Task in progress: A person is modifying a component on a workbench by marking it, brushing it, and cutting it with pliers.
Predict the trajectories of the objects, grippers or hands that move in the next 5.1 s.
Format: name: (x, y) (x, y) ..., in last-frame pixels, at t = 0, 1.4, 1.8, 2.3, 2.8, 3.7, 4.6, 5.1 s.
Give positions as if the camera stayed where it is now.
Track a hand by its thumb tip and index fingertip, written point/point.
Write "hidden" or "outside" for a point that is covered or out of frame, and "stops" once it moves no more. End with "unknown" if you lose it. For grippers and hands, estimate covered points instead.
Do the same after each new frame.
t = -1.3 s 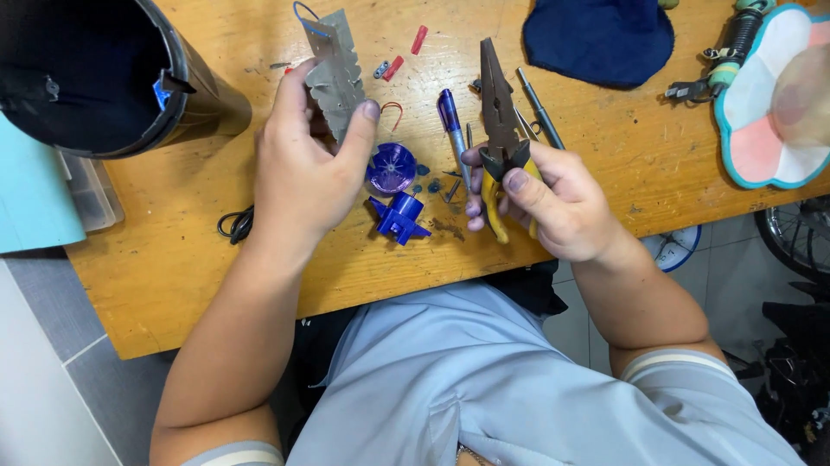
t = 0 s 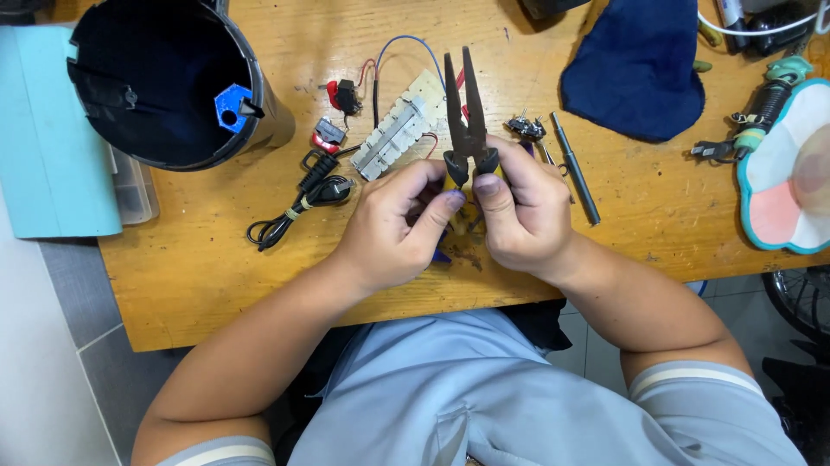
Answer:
yellow-handled long-nose pliers: (469, 145) (496, 210) (460, 224) (480, 214) (458, 207) (446, 206) (449, 217) (446, 214)
left hand: (455, 189)/(456, 184) (475, 231)/(453, 188) (434, 242)/(445, 204) (471, 205)/(488, 193) (421, 170)/(440, 167) (412, 163)/(436, 159) (414, 165)/(433, 167) (414, 164)/(436, 166)
right hand: (485, 165)/(456, 140) (513, 233)/(462, 190) (462, 238)/(444, 224) (483, 222)/(468, 220) (460, 221)/(448, 185) (475, 211)/(454, 261) (472, 218)/(470, 269) (475, 214)/(474, 265)

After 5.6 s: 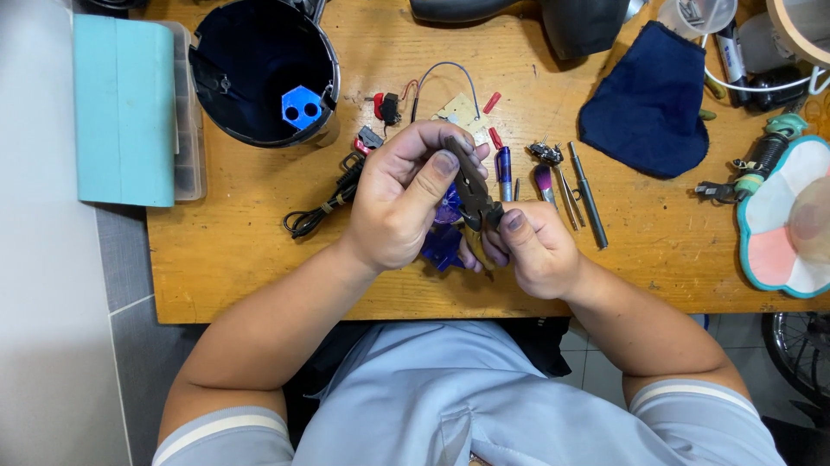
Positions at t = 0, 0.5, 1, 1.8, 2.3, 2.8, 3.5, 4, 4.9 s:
yellow-handled long-nose pliers: (479, 207) (510, 188) (529, 187) (508, 161) (505, 164) (501, 168) (493, 204) (481, 213) (499, 155)
left hand: (448, 152)/(467, 149) (508, 225)/(520, 176) (498, 205)/(519, 185) (485, 190)/(512, 189) (482, 193)/(508, 192) (475, 177)/(501, 175) (492, 193)/(513, 157) (484, 189)/(513, 161) (498, 175)/(494, 163)
right hand: (503, 204)/(504, 266) (545, 197)/(531, 249) (561, 195)/(527, 243) (527, 211)/(502, 233) (514, 216)/(492, 228) (529, 211)/(492, 210) (515, 215)/(502, 189) (513, 212)/(502, 192) (538, 176)/(510, 160)

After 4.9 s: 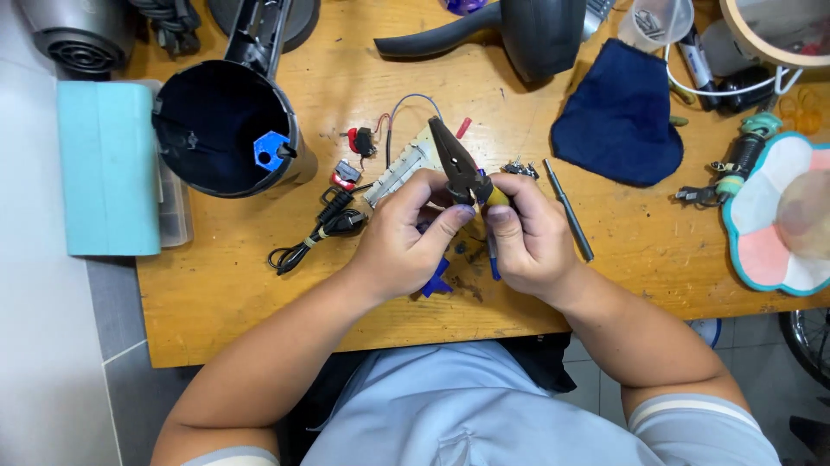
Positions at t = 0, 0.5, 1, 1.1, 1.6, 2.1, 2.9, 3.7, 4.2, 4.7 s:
yellow-handled long-nose pliers: (467, 183) (474, 187) (481, 220) (482, 220) (486, 229) (484, 227) (492, 228) (489, 234) (489, 250) (492, 239)
left hand: (467, 202)/(464, 191) (467, 208)/(467, 197) (471, 230)/(471, 205) (470, 234)/(472, 208) (478, 240)/(479, 213) (475, 238)/(477, 214) (479, 243)/(481, 213) (482, 252)/(494, 217) (480, 247)/(492, 227) (481, 248)/(497, 219)
right hand: (505, 201)/(479, 186) (508, 205)/(479, 191) (508, 225)/(480, 208) (509, 227)/(482, 209) (509, 240)/(483, 218) (509, 238)/(482, 226) (519, 247)/(483, 246) (518, 250)/(489, 261) (512, 269)/(489, 258) (514, 256)/(497, 251)

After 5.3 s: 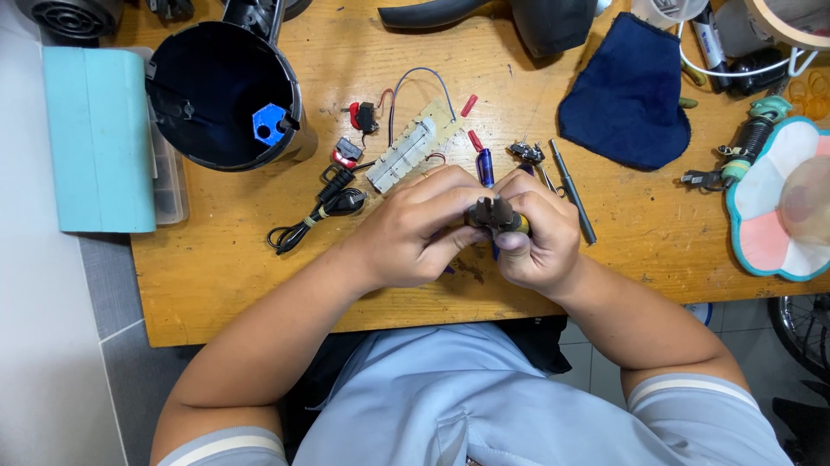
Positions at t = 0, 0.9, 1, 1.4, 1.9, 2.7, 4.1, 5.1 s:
yellow-handled long-nose pliers: (495, 217) (496, 219) (496, 222) (487, 227) (507, 219) (510, 168) (525, 202) (523, 215)
notched mica heating element with wires: (412, 146) (412, 146) (412, 146) (412, 146) (412, 146) (418, 144) (395, 109) (404, 123)
left hand: (486, 228)/(508, 204) (492, 225)/(506, 196) (491, 224)/(506, 196) (477, 200)/(495, 191) (463, 196)/(493, 177) (431, 173)/(409, 116) (409, 126)/(399, 92) (426, 152)/(417, 122)
right hand: (510, 241)/(499, 228) (518, 238)/(492, 243) (518, 239)/(497, 244) (503, 246)/(491, 247) (509, 242)/(496, 235) (520, 187)/(535, 208) (535, 223)/(552, 231) (523, 236)/(547, 237)

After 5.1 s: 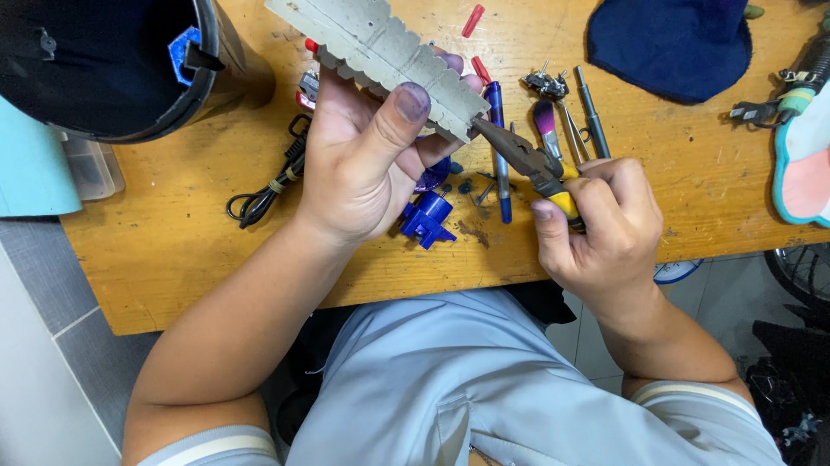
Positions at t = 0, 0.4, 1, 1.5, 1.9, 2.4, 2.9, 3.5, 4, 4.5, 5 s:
yellow-handled long-nose pliers: (542, 172) (541, 173) (540, 174) (543, 168) (544, 171) (547, 173) (539, 170) (543, 176) (522, 200) stops
notched mica heating element with wires: (386, 54) (383, 62) (384, 73) (389, 79) (391, 82) (391, 83) (386, 76) (381, 70) (380, 72) (391, 77) (399, 81)
left hand: (419, 97)/(404, 50) (422, 108)/(402, 35) (436, 130)/(396, 32) (441, 138)/(400, 34) (444, 141)/(395, 35) (446, 141)/(399, 42) (440, 132)/(391, 41) (431, 122)/(398, 34) (423, 121)/(402, 24) (434, 126)/(422, 42) (444, 127)/(447, 61)
right hand: (543, 201)/(570, 198) (539, 203)/(560, 146) (518, 177)/(555, 152) (561, 186)/(552, 134) (553, 182)/(551, 133) (567, 185)/(562, 151) (561, 191)/(552, 130) (555, 197)/(544, 141) (515, 230)/(506, 206) (511, 236)/(505, 225) (508, 234)/(508, 231)

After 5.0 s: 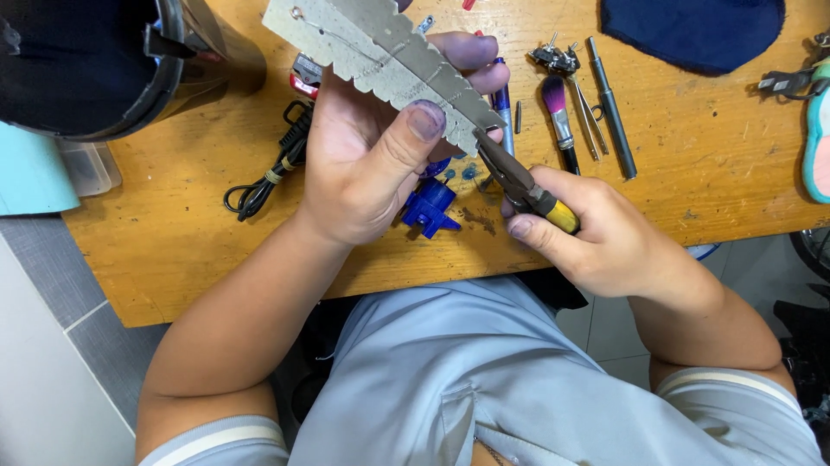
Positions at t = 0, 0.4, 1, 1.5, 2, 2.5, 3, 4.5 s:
yellow-handled long-nose pliers: (527, 192) (520, 194) (514, 192) (507, 192) (512, 190) (505, 202) (513, 193) (511, 195)
notched mica heating element with wires: (384, 62) (391, 64) (406, 55) (405, 57) (403, 56) (403, 57) (403, 52) (419, 57)
left hand: (437, 112)/(441, 37) (440, 121)/(434, 47) (449, 116)/(423, 41) (446, 119)/(422, 48) (446, 117)/(424, 47) (441, 115)/(418, 39) (438, 108)/(410, 32) (457, 117)/(418, 48)
right hand: (513, 222)/(514, 219) (494, 225)/(510, 228) (506, 227)/(492, 221) (500, 229)/(489, 226) (502, 226)/(497, 228) (502, 237)/(477, 225) (511, 232)/(481, 218) (511, 233)/(481, 222)

